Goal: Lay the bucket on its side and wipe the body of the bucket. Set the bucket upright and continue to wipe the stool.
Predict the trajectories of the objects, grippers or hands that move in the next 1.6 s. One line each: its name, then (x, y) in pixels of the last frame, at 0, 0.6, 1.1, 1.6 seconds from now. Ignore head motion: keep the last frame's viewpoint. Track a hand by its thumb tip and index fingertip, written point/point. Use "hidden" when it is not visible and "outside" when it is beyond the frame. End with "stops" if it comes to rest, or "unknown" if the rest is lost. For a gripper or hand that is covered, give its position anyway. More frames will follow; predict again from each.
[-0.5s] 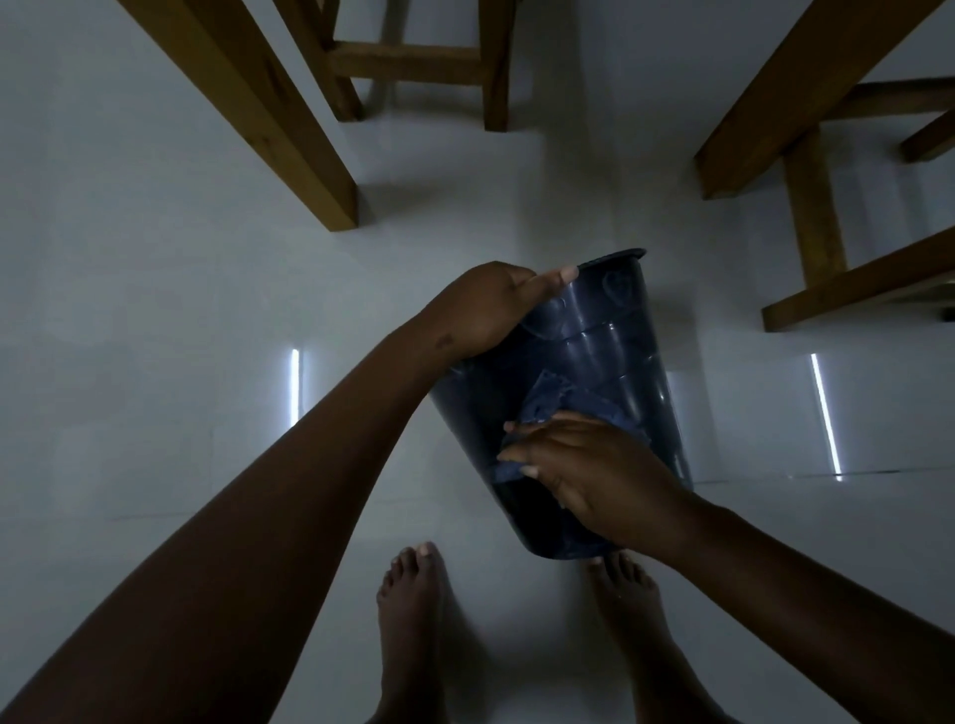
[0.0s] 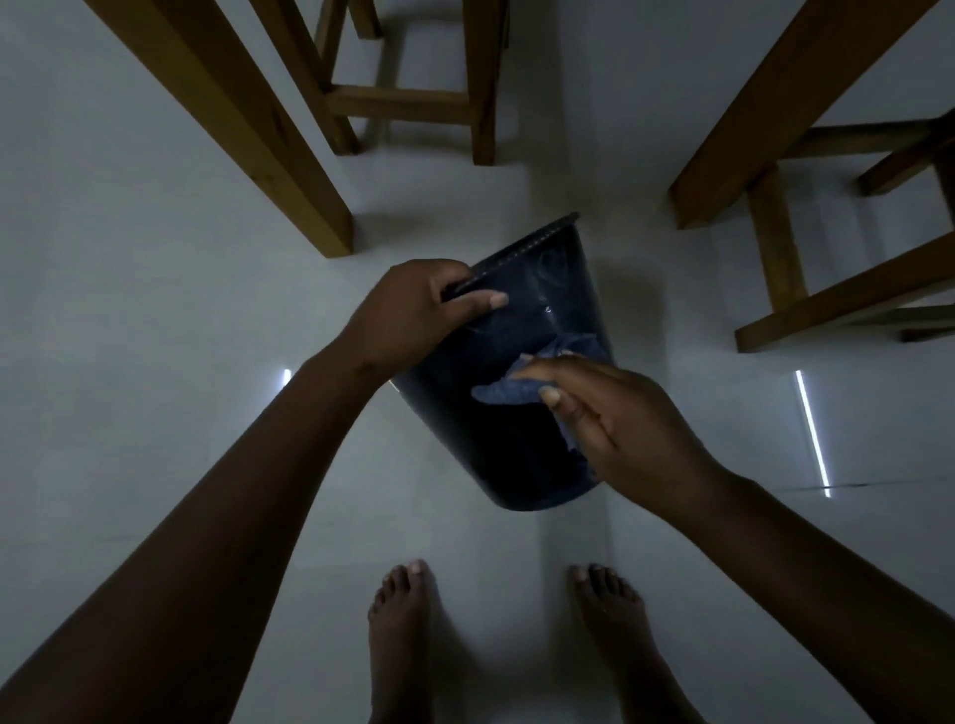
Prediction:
dark plastic bucket: (510, 366) (503, 298) (512, 326) (629, 203)
blue cloth: (549, 376) (645, 302) (670, 311) outside
left hand: (498, 291)/(467, 318) (495, 436)/(500, 441) (588, 449)/(562, 406) outside/(937, 9)
right hand: (547, 384)/(514, 374) (643, 318)/(615, 293) (662, 328)/(633, 301) outside

